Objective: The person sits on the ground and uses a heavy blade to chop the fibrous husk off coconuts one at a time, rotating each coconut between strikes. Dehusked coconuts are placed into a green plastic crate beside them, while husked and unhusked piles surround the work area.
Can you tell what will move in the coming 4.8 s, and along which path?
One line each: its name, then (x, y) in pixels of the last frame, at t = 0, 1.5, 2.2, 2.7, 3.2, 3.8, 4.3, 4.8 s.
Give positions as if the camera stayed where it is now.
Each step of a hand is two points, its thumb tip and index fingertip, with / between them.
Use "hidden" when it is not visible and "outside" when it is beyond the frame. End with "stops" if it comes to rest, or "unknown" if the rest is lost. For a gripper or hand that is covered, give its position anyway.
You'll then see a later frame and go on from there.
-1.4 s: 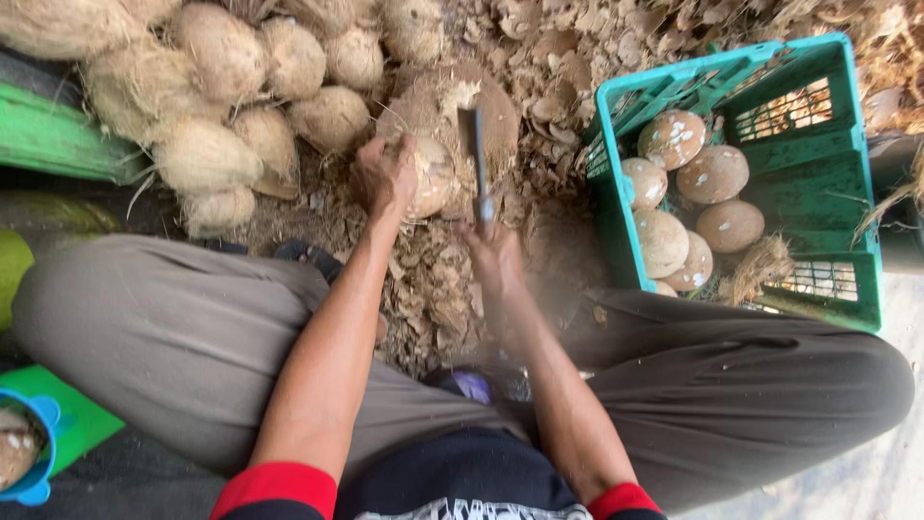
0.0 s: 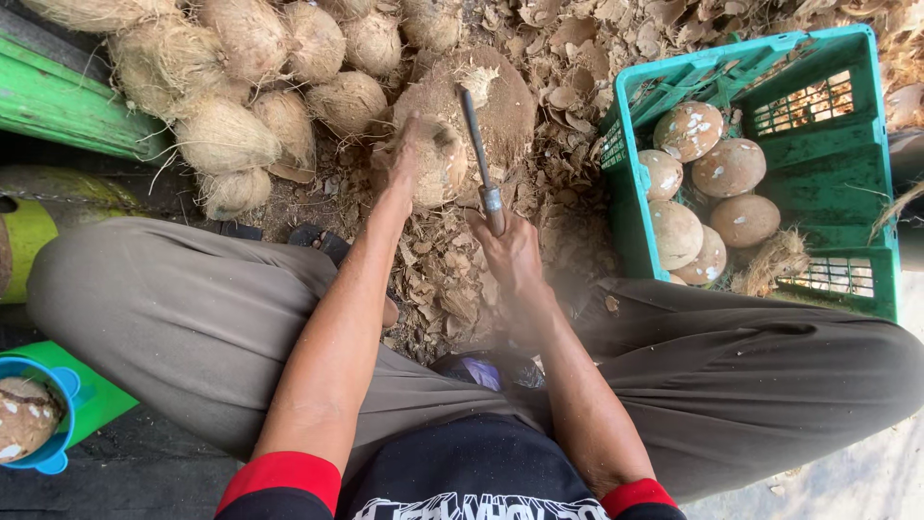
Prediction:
heavy steel cleaver: (478, 150) (486, 147) (471, 151) (483, 161) (493, 149) (566, 106) (470, 149) (473, 170)
left hand: (414, 115)/(405, 112) (412, 117)/(399, 102) (416, 118)/(390, 134) (442, 131)/(365, 124) (430, 111)/(407, 109) (417, 111)/(404, 119) (419, 118)/(403, 131) (409, 111)/(408, 138)
right hand: (474, 215)/(489, 240) (483, 219)/(495, 244) (484, 215)/(486, 230) (477, 223)/(479, 225) (482, 214)/(487, 210) (494, 182)/(495, 216) (466, 207)/(464, 223) (463, 225)/(461, 226)

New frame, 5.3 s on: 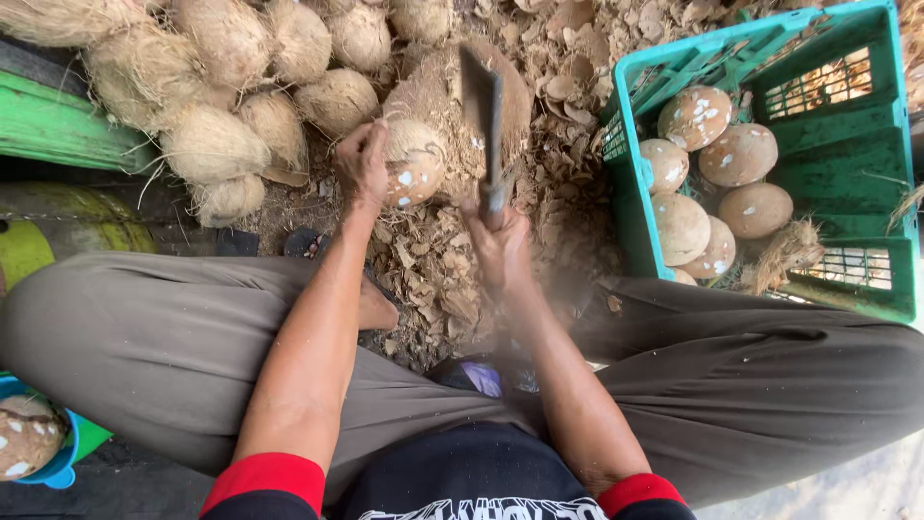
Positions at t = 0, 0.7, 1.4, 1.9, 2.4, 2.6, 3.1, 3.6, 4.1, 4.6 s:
partly shelled coconut: (407, 162) (415, 161) (432, 150) (426, 153) (427, 155) (426, 159) (424, 157) (414, 161) (427, 150) (428, 149)
heavy steel cleaver: (488, 127) (501, 121) (484, 153) (476, 145) (472, 136) (470, 145) (490, 134) (466, 165) (540, 99) (507, 140)
left hand: (374, 119)/(387, 141) (393, 121)/(395, 140) (431, 118)/(406, 106) (414, 103)/(397, 107) (412, 101)/(402, 119) (416, 114)/(410, 124) (404, 117)/(396, 127) (401, 129)/(381, 143) (411, 96)/(413, 94) (422, 96)/(415, 107)
right hand: (464, 196)/(480, 229) (468, 208)/(475, 242) (470, 229)/(475, 244) (466, 218)/(478, 236) (464, 204)/(479, 235) (463, 213)/(464, 225) (472, 207)/(474, 228) (463, 239)/(469, 254) (491, 196)/(505, 232) (472, 210)/(474, 229)

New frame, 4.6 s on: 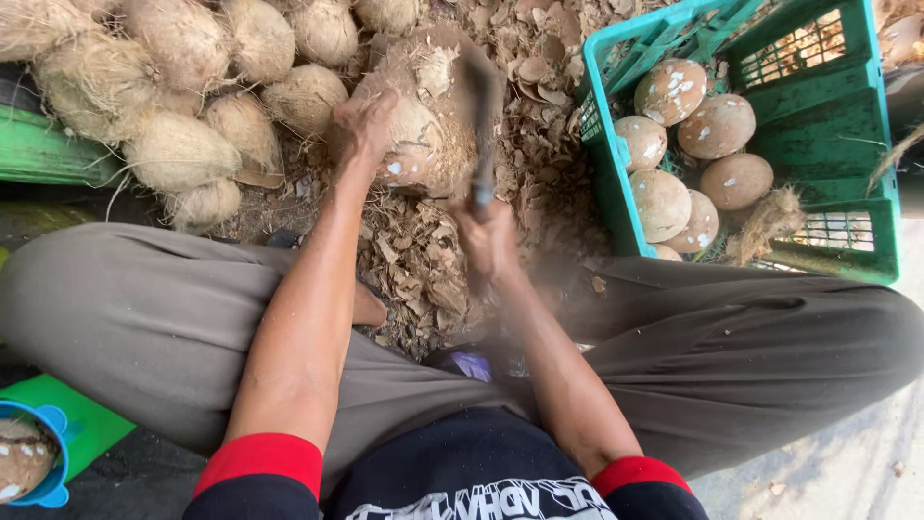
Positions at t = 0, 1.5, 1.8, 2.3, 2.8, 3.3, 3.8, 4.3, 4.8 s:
heavy steel cleaver: (482, 127) (456, 134) (456, 138) (459, 131) (496, 105) (450, 144) (452, 156) (471, 141) (465, 146)
left hand: (395, 88)/(389, 99) (382, 110)/(377, 117) (382, 112)/(378, 130) (385, 100)/(385, 94) (385, 106)/(370, 117) (387, 102)/(363, 114) (376, 110)/(371, 142) (384, 105)/(378, 133) (386, 97)/(360, 113)
right hand: (452, 201)/(456, 220) (457, 209)/(474, 196) (454, 207)/(462, 202) (456, 207)/(475, 236) (462, 196)/(470, 220) (448, 214)/(453, 226) (453, 216)/(466, 230) (451, 209)/(460, 222) (457, 211)/(465, 232)

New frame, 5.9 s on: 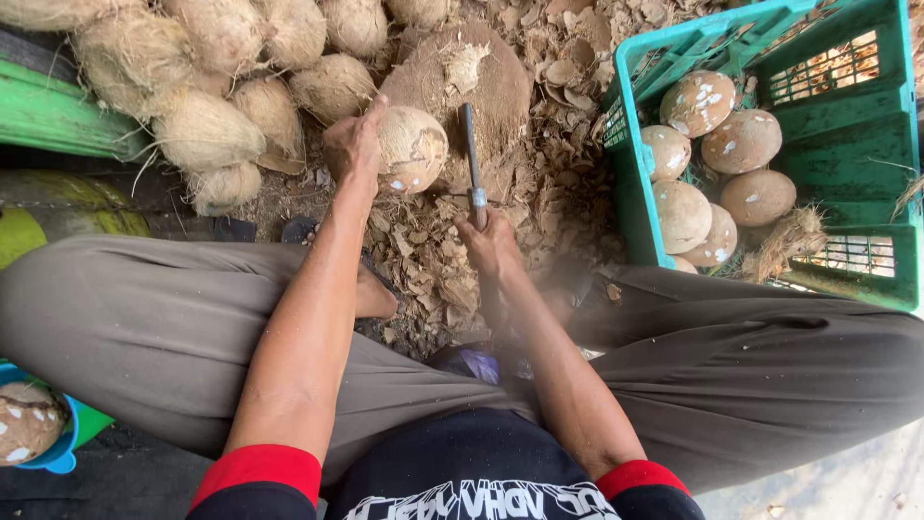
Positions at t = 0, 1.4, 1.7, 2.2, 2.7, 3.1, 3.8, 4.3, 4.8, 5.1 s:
partly shelled coconut: (407, 150) (422, 147) (425, 145) (418, 147) (419, 148) (419, 148) (406, 152) (422, 145) stops
heavy steel cleaver: (472, 156) (488, 137) (511, 132) (477, 128) (500, 110) (485, 121) (463, 147) (490, 134) (474, 131) (479, 153)
left hand: (382, 98)/(367, 129) (422, 98)/(412, 104) (414, 99)/(411, 101) (417, 100)/(411, 109) (412, 97)/(403, 110) (413, 98)/(401, 118) (393, 122)/(387, 117) (414, 107)/(403, 112) (413, 103)/(393, 108) (415, 105)/(407, 115)
right hand: (458, 217)/(471, 229) (471, 204)/(490, 226) (476, 198)/(488, 224) (459, 204)/(464, 219) (460, 196)/(468, 218) (466, 195)/(467, 215) (456, 223)/(477, 233) (470, 201)/(479, 222) (459, 209)/(467, 226) (461, 213)/(464, 218)

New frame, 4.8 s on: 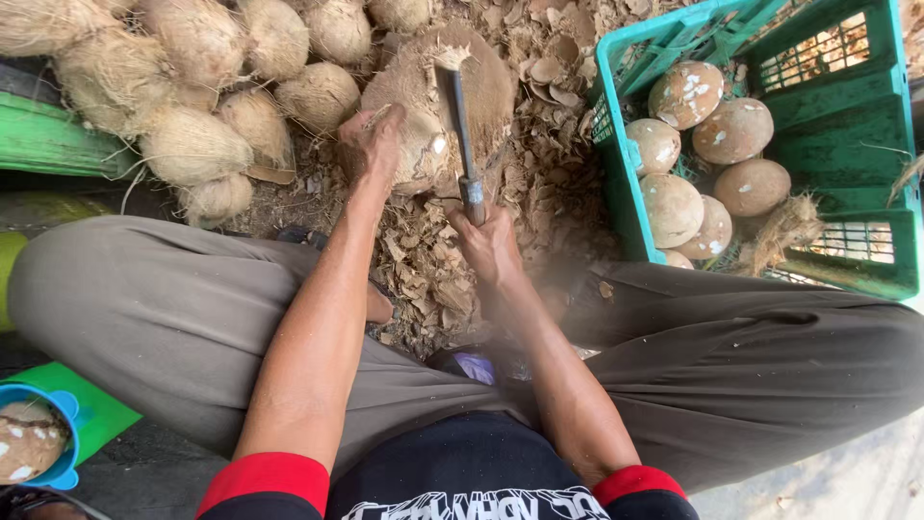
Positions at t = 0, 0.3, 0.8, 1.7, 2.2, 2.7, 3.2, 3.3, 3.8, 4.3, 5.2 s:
partly shelled coconut: (411, 150) (413, 154) (385, 165) (428, 141) (425, 145) (421, 141) (396, 163) (402, 162) (412, 157) (415, 155) (405, 158)
heavy steel cleaver: (461, 133) (467, 154) (438, 160) (570, 92) (471, 129) (474, 143) (467, 133) (468, 115) (457, 149) (518, 103) (475, 111)
left hand: (400, 107)/(381, 113) (402, 109)/(395, 119) (379, 122)/(371, 129) (418, 90)/(401, 116) (409, 95)/(393, 119) (408, 79)/(392, 110) (371, 117)/(374, 137) (368, 121)/(372, 145) (376, 123)/(387, 131) (385, 98)/(394, 89) (391, 124)/(378, 136)
right hand: (449, 212)/(458, 228) (452, 216)/(455, 220) (435, 231)/(451, 251) (486, 187)/(496, 210) (458, 207)/(473, 221) (461, 209)/(477, 215) (462, 202)/(470, 214) (463, 200)/(470, 219) (458, 193)/(465, 220) (474, 194)/(487, 223) (462, 204)/(474, 226)

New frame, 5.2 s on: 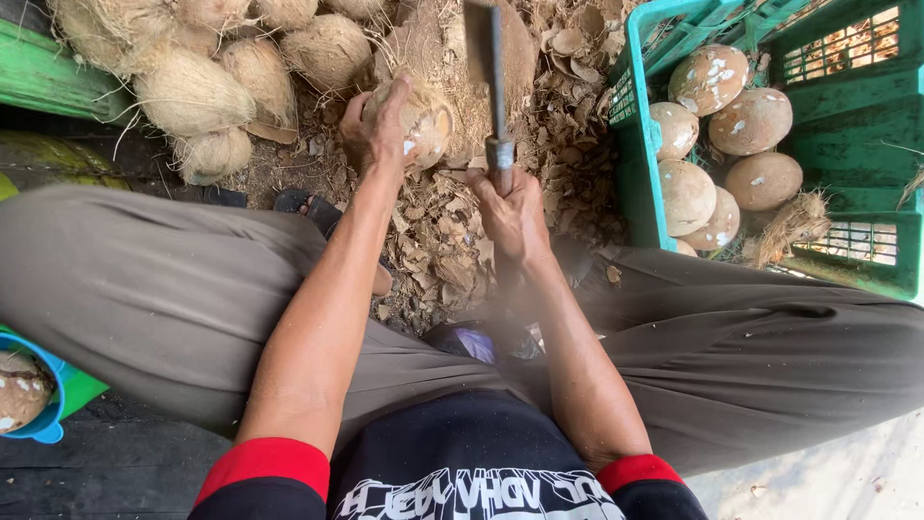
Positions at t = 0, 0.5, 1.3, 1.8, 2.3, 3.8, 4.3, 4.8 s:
partly shelled coconut: (413, 126) (419, 123) (398, 120) (412, 108) (424, 103) (423, 107) (422, 107) (407, 123)
heavy steel cleaver: (492, 79) (531, 86) (476, 122) (502, 69) (560, 56) (532, 99) (476, 117) (477, 94)
left hand: (401, 89)/(387, 101) (400, 84)/(400, 93) (364, 76)/(348, 98) (390, 54)/(395, 72) (400, 42)/(406, 59) (402, 49)/(404, 86) (401, 43)/(409, 74) (374, 76)/(384, 96)
right hand: (472, 178)/(481, 202) (472, 172)/(478, 190) (470, 194)/(473, 194) (486, 168)/(502, 187) (481, 157)/(488, 185) (470, 164)/(476, 190) (462, 191)/(468, 202) (466, 182)/(480, 204)

